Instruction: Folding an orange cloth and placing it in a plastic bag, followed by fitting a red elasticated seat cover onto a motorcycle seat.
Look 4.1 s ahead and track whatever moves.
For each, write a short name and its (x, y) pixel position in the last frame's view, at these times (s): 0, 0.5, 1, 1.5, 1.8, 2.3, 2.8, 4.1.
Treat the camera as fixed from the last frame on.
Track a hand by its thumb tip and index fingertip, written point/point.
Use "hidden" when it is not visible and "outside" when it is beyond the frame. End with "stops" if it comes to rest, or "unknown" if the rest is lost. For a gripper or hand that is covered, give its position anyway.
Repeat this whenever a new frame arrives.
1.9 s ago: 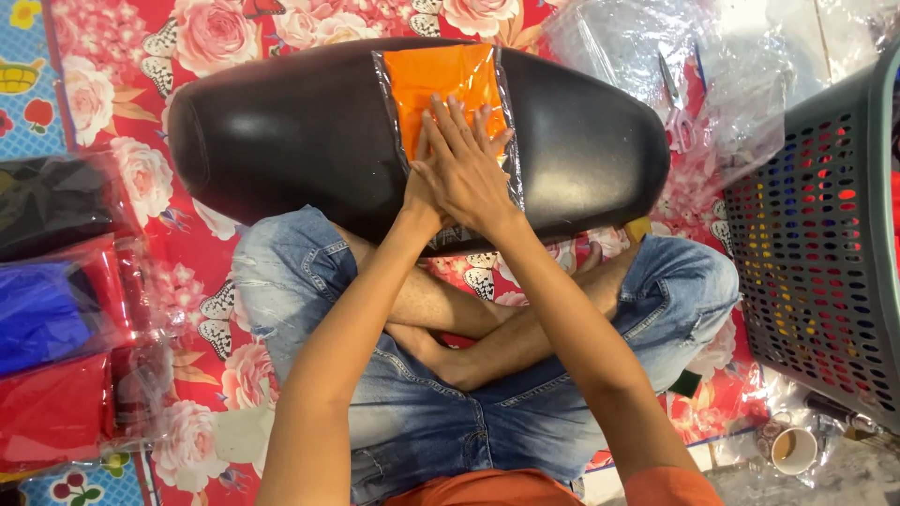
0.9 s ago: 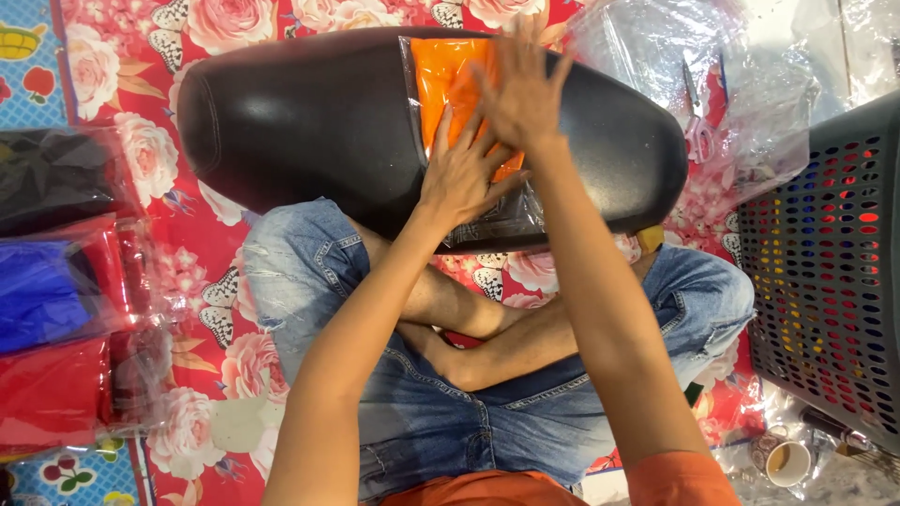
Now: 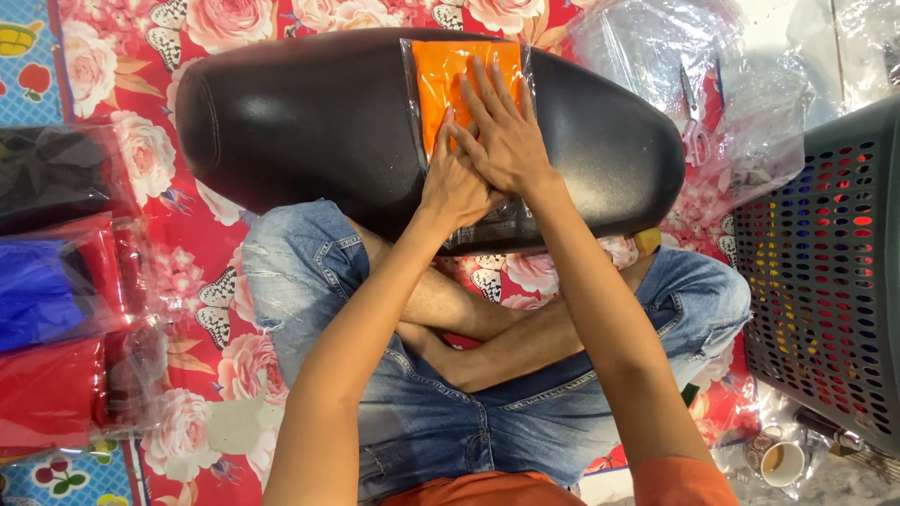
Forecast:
orange cloth in clear plastic bag: (470, 110) (470, 113) (474, 112) (475, 124) (477, 126) (479, 119) (468, 136) (120, 330)
left hand: (523, 183)/(514, 125) (526, 187)/(515, 123) (528, 189)/(515, 126) (538, 194)/(539, 129) (441, 172)/(401, 169) (474, 182)/(441, 185) (454, 191)/(420, 182) (180, 388)/(143, 366)
right hand: (452, 127)/(459, 72) (452, 119)/(476, 57) (457, 127)/(465, 70) (550, 156)/(557, 145) (534, 150)/(554, 151) (523, 167)/(551, 159) (533, 155)/(518, 189) (178, 370)/(180, 319)

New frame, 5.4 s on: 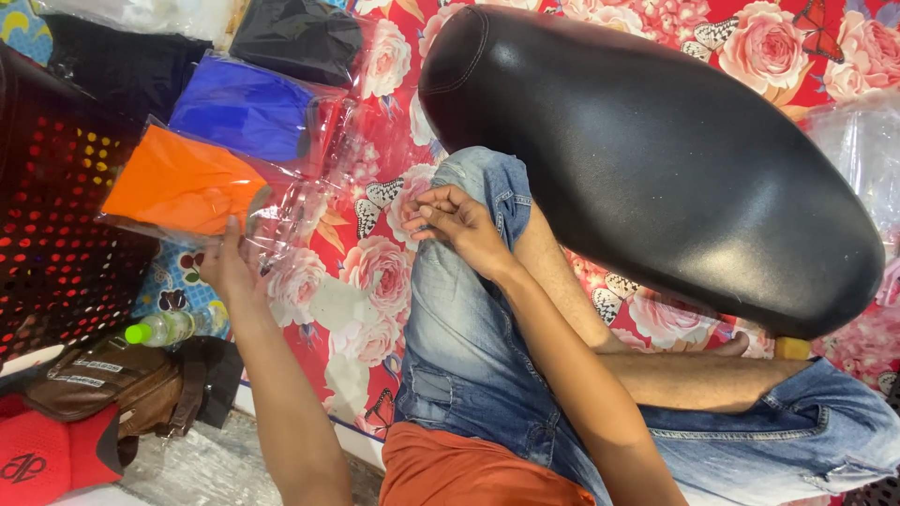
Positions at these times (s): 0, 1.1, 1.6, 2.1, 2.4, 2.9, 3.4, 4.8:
orange cloth in clear plastic bag: (187, 184) (181, 179) (178, 178) (169, 196) (159, 256) (203, 278) (210, 276) (215, 276)
left hand: (230, 213)/(222, 220) (226, 213)/(219, 222) (218, 207)/(222, 219) (200, 231)/(194, 236) (205, 290)/(205, 298) (233, 301)/(236, 304) (245, 300)/(237, 312) (228, 289)/(232, 306)

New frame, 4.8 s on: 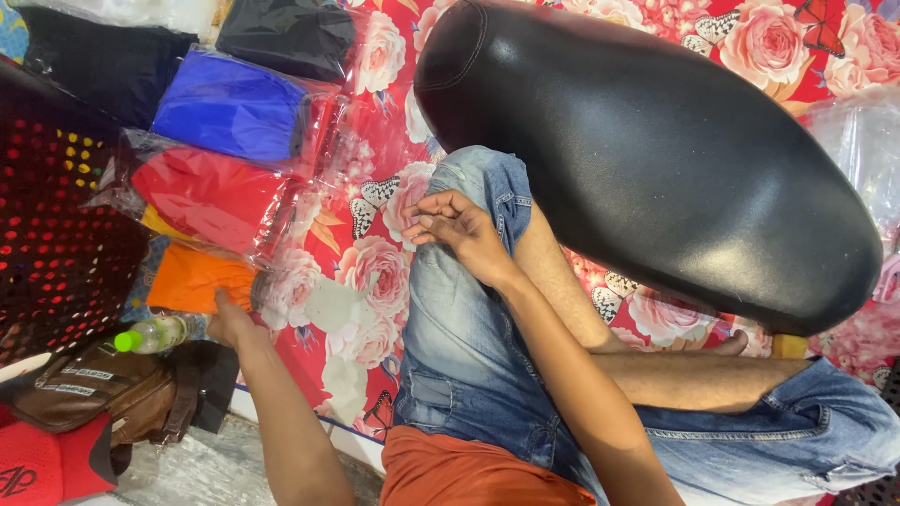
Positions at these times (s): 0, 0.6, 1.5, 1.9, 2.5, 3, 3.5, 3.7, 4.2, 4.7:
orange cloth in clear plastic bag: (205, 280) (198, 275) (203, 258) (213, 238) (230, 190) (231, 203) stops
stack of bagged red covers: (211, 197) (211, 197) (211, 197) (217, 161) (239, 109) stops
stack of bagged covers with blue top: (229, 107) (229, 107) (229, 107) (241, 74) (261, 27) stops
stack of bagged black covers: (288, 35) (288, 35) (288, 35) (293, 13) hidden hidden hidden hidden hidden hidden
left hand: (219, 293)/(224, 309) (209, 276)/(204, 289) (221, 242)/(209, 246) (226, 213)/(210, 224) (241, 170)/(228, 178) (241, 198)/(225, 231) (259, 217)/(210, 229) (269, 225)/(207, 234) (261, 208)/(238, 182) (268, 214)/(244, 192)

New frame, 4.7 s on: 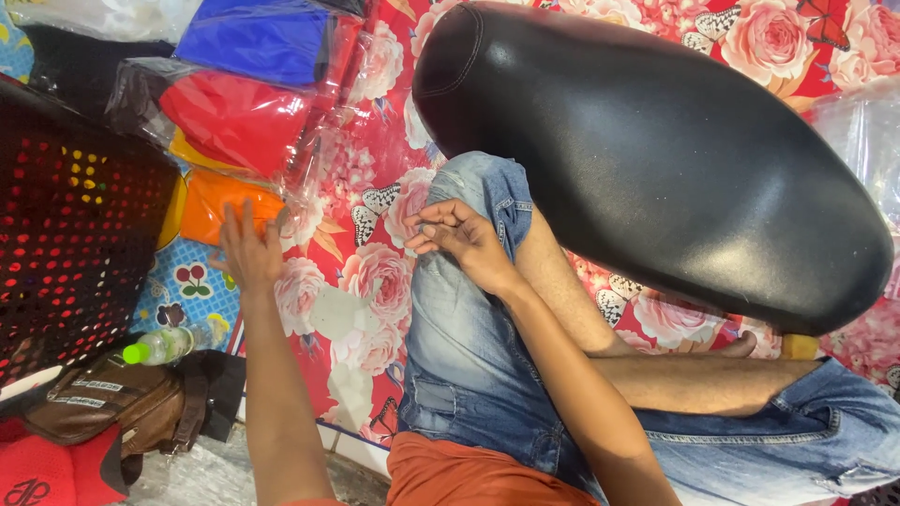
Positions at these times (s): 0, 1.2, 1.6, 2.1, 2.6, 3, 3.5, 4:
left hand: (271, 222)/(248, 201) (261, 224)/(244, 216) (441, 105)/(432, 93) (555, 33)/(532, 11) (551, 52)/(534, 25) (543, 78)/(515, 50) (576, 105)/(568, 62) (615, 140)/(621, 123)
right hand: (426, 230)/(419, 212) (459, 240)/(452, 227) (752, 262)/(753, 242) outside/(895, 393) outside outside outside outside

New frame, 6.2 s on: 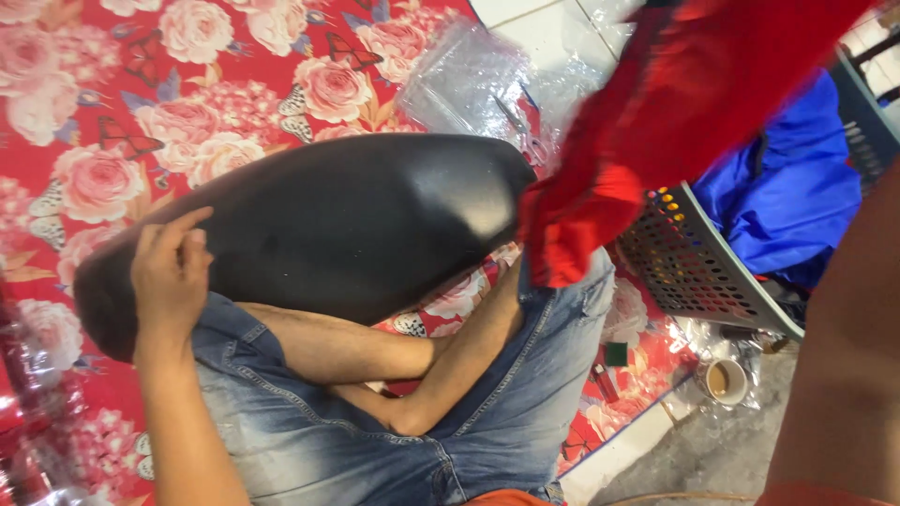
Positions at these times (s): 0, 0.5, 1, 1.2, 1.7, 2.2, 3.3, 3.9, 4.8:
red elasticated seat cover: hidden (245, 66) (315, 173) (300, 183) (314, 205) (315, 199) (314, 193) (313, 189) (327, 185)
left hand: (191, 233)/(204, 208) (301, 242)/(274, 230) (0, 298)/(10, 291) outside (118, 326)/(42, 305) (318, 267)/(312, 238) (311, 252)/(309, 245) (305, 232)/(308, 230) (323, 230)/(324, 226)

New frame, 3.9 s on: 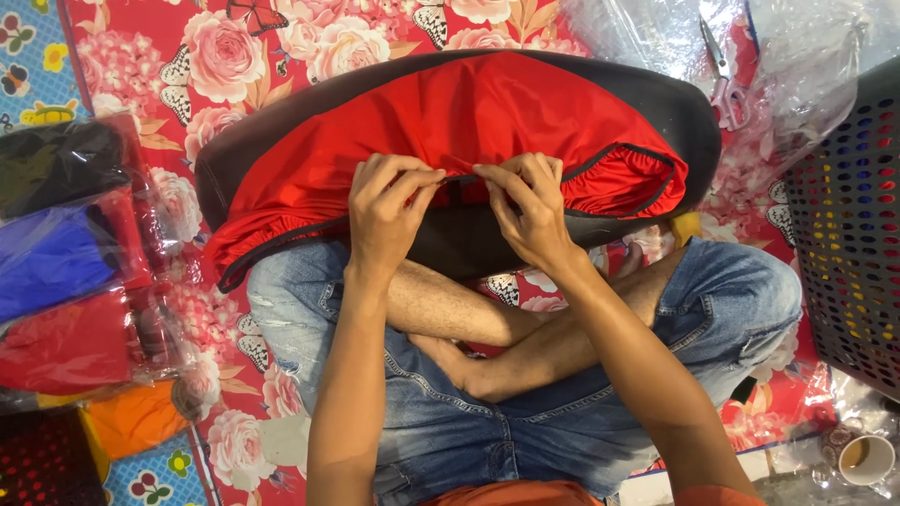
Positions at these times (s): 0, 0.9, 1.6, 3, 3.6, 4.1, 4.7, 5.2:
red elasticated seat cover: (461, 126) (477, 126) stops
left hand: (436, 173)/(442, 174) (459, 179)/(463, 176) (457, 186)/(461, 183) (486, 209)/(460, 196) (464, 195)/(464, 198) (463, 191)/(464, 197) (483, 194)/(479, 185) (444, 172)/(451, 185)
right hand: (490, 178)/(477, 167) (485, 181)/(479, 176) (481, 184)/(481, 183) (476, 187)/(496, 209) (493, 191)/(486, 189) (492, 192)/(484, 188) (500, 177)/(508, 197) (530, 161)/(521, 175)

